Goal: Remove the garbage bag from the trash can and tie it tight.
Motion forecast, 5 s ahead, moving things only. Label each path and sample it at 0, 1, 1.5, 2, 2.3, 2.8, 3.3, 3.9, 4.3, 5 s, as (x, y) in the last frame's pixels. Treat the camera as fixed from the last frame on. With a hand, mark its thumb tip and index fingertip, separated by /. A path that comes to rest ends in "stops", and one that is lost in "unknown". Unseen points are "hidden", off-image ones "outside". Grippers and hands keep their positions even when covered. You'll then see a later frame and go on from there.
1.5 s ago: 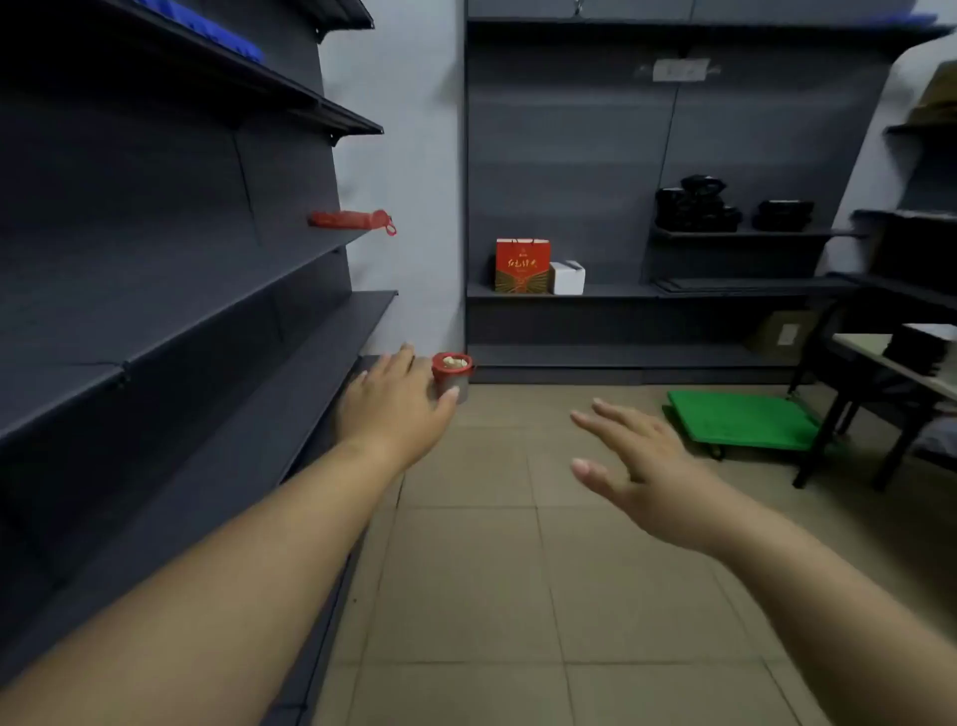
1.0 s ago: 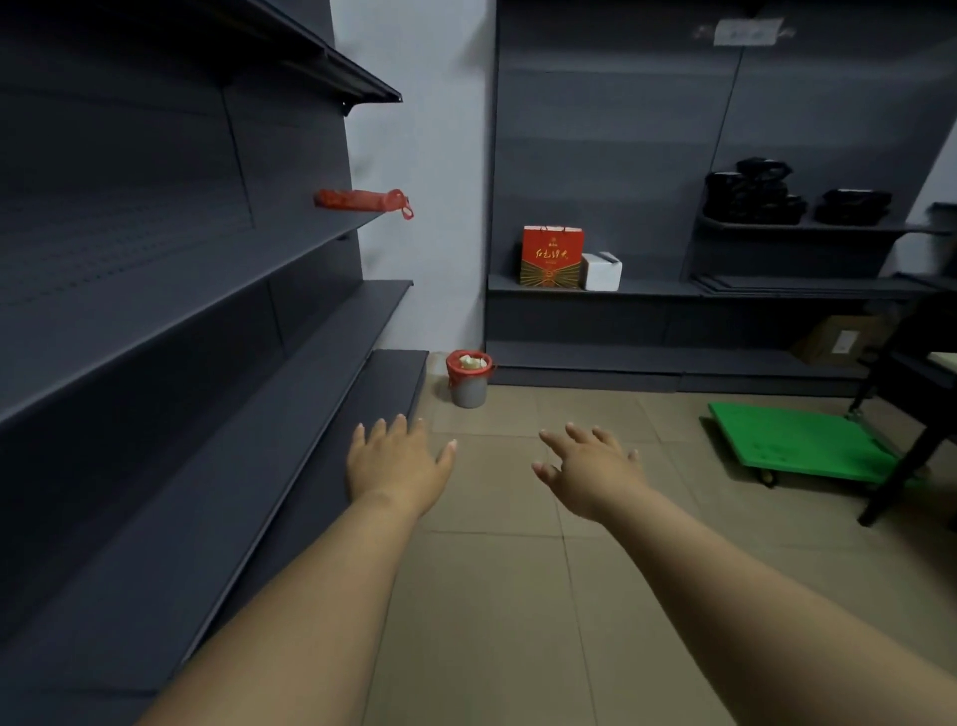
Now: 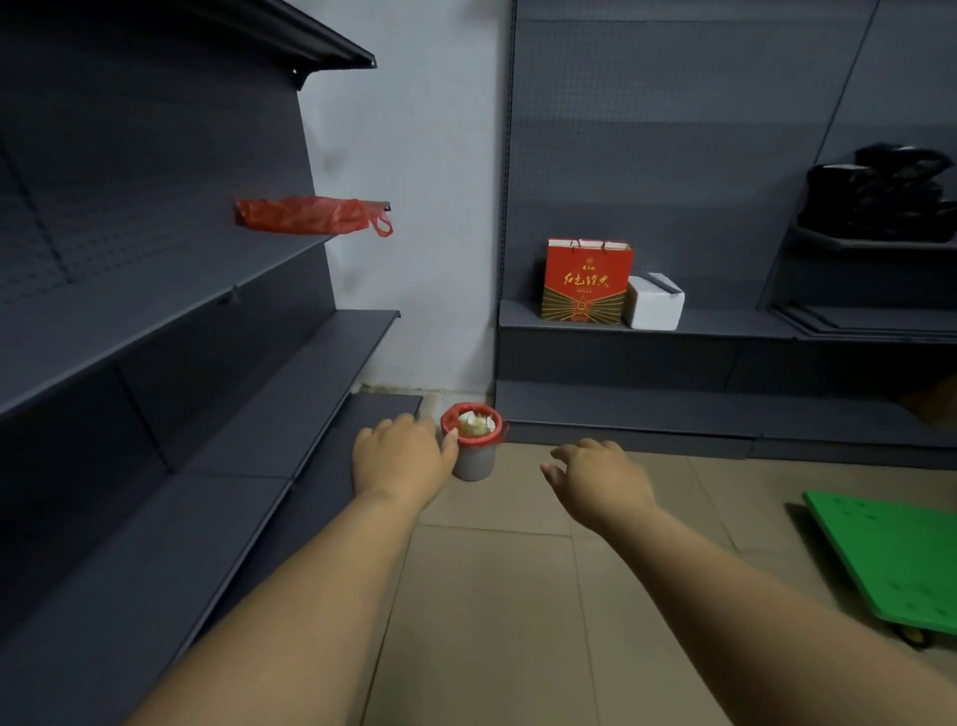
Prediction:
left hand: (450, 429)/(425, 435) (452, 277)/(441, 285) (462, 294)/(454, 304) (446, 356)/(439, 365) (441, 394)/(434, 407) (436, 436)/(449, 448) (441, 445)/(444, 446) (447, 420)/(450, 420) (435, 411)/(436, 412) (428, 412)/(432, 410)
right hand: (542, 457)/(555, 452) (501, 289)/(506, 292) (509, 297)/(510, 302) (498, 352)/(497, 357) (493, 388)/(492, 392) (499, 410)/(498, 422) (501, 415)/(501, 418) (499, 414)/(496, 408) (492, 409)/(488, 407) (483, 438)/(480, 434)

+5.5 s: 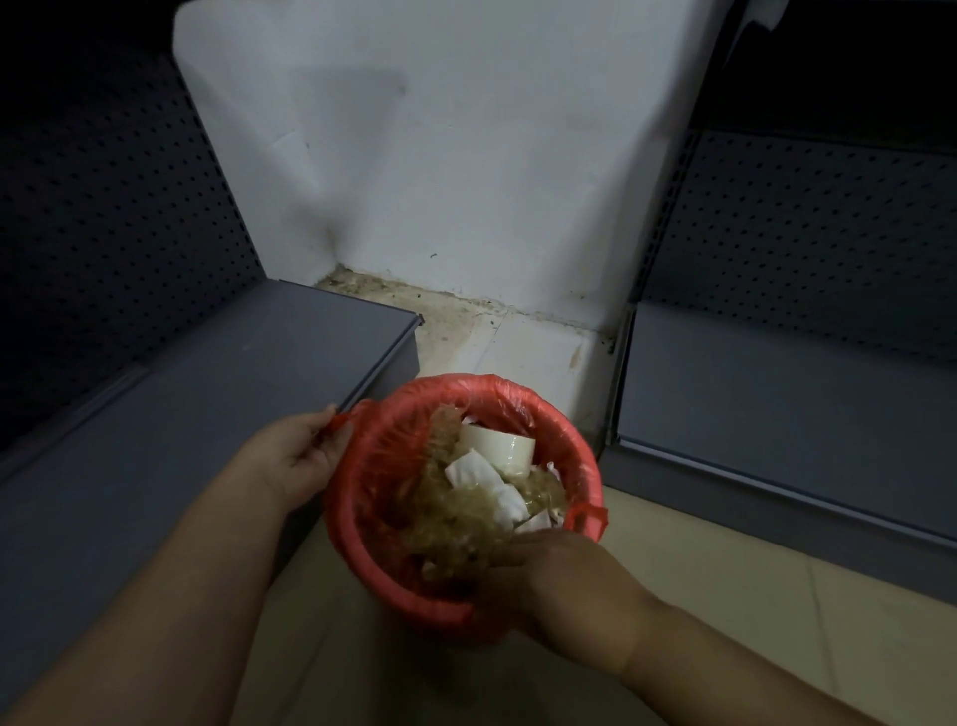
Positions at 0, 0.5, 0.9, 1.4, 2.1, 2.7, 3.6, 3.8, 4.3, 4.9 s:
filled red garbage bag: (467, 504) (462, 494) (467, 495) (463, 496) (446, 479) (452, 484) (451, 515) (450, 511) stops
left hand: (342, 403)/(357, 409) (319, 418)/(327, 414) (347, 406)/(329, 444) (318, 355)/(329, 389) (258, 268)/(289, 283) (493, 327)/(550, 424) (476, 375)/(489, 367) (468, 394)/(453, 422) (457, 379)/(441, 416) (387, 399)/(380, 370)
right hand: (491, 618)/(473, 610) (542, 446)/(541, 459) (595, 481)/(623, 524) (618, 365)/(602, 361) (582, 341)/(573, 329) (484, 312)/(489, 315) (450, 468)/(448, 443) (489, 439)/(483, 436) (484, 414)/(489, 401) (593, 420)/(592, 460)

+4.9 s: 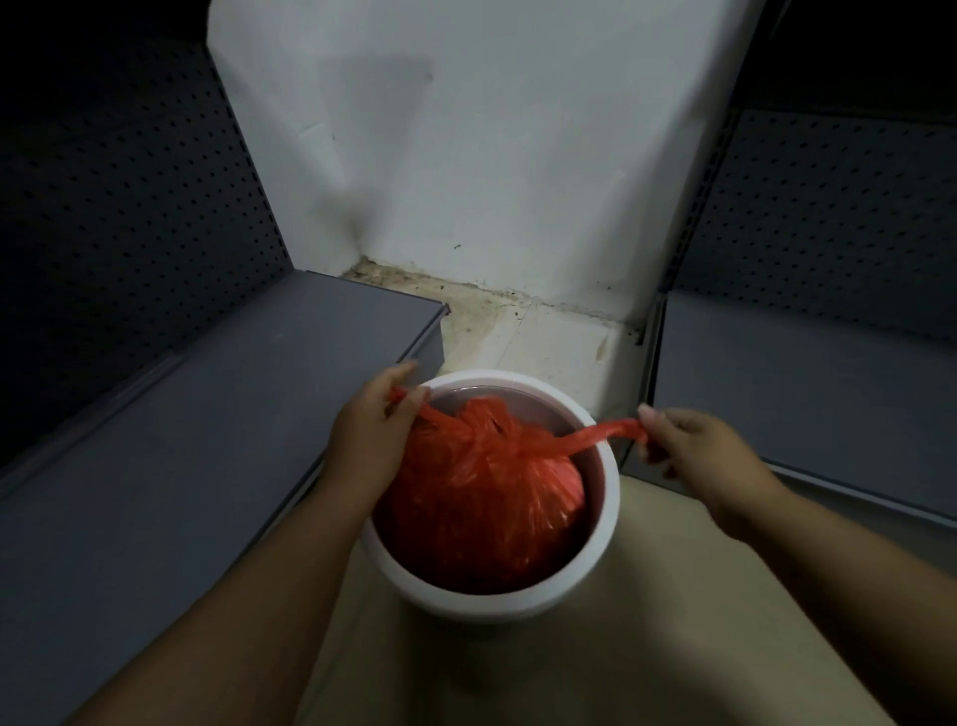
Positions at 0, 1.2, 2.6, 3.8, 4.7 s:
filled red garbage bag: (483, 494) (488, 504) (494, 521) (473, 520) (490, 486)
left hand: (424, 383)/(416, 354) (413, 346)/(419, 403) (518, 423)/(521, 408) (490, 426)/(489, 432) (439, 429)/(429, 408)
right hand: (634, 406)/(633, 447) (619, 363)/(615, 401) (505, 457)/(518, 464) (528, 475)/(520, 478) (539, 433)/(528, 436)

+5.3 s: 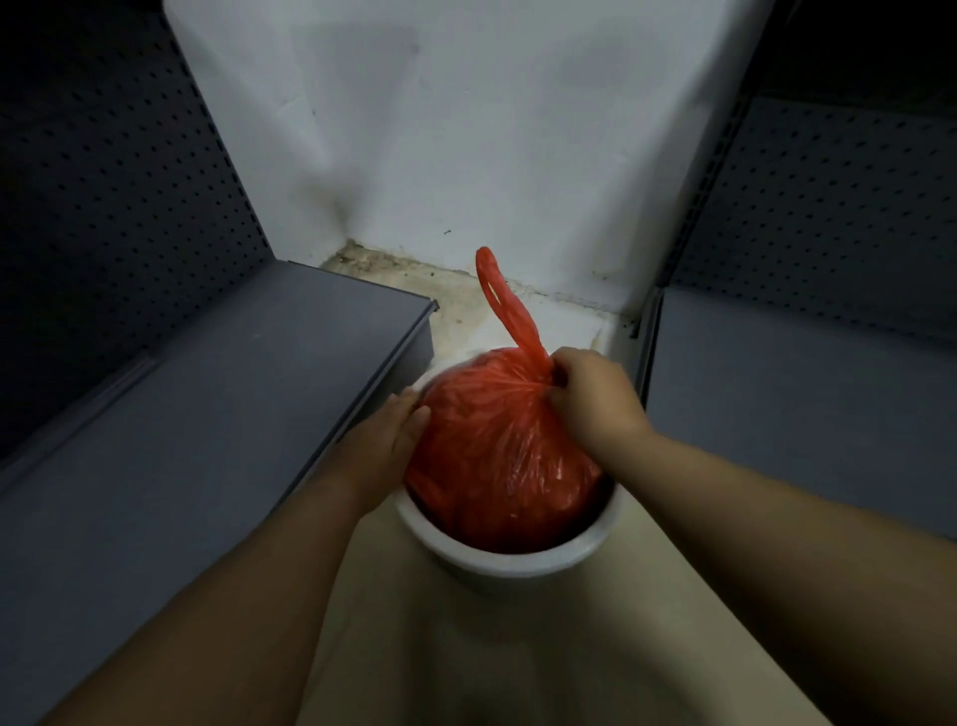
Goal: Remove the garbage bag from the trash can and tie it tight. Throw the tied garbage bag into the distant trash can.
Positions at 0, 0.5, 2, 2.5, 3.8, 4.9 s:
filled red garbage bag: (504, 449) (780, 136) hidden hidden hidden hidden
left hand: (432, 402)/(424, 384) outside unknown
right hand: (559, 377)/(543, 381) outside unknown

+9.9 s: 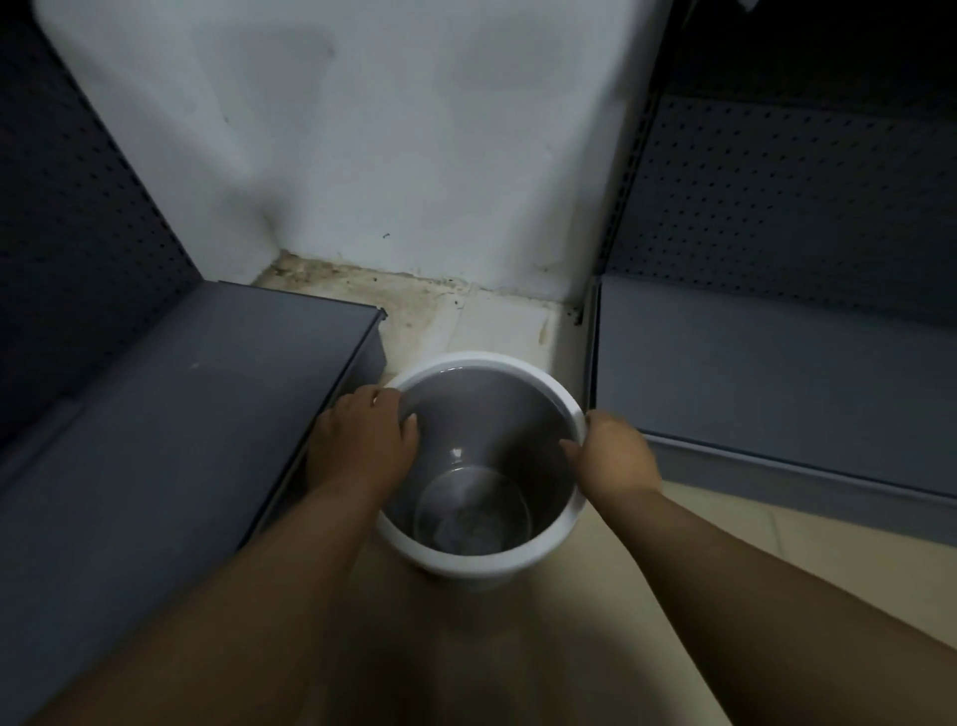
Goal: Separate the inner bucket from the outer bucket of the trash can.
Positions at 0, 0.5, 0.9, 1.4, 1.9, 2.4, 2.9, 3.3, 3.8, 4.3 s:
white trash can rim ring: (478, 464) (475, 463) (470, 448) (526, 405) (702, 476) (693, 615) (683, 621) (677, 600) (692, 581) (692, 581)
left hand: (411, 409)/(398, 394) (381, 440)/(369, 417) (364, 426)/(360, 415) (407, 357)/(399, 363) (484, 354)/(466, 359) (480, 369)/(461, 374) (448, 398)/(436, 405) (443, 388)/(429, 392) (459, 288)/(443, 289) unknown
right hand: (560, 443)/(571, 435) (582, 437)/(585, 444) (584, 425)/(589, 425) (647, 400)/(649, 416) (832, 500)/(829, 510) (786, 556)/(797, 556) (751, 542)/(745, 540) (747, 527)/(740, 520) (731, 437)/(729, 424) unknown

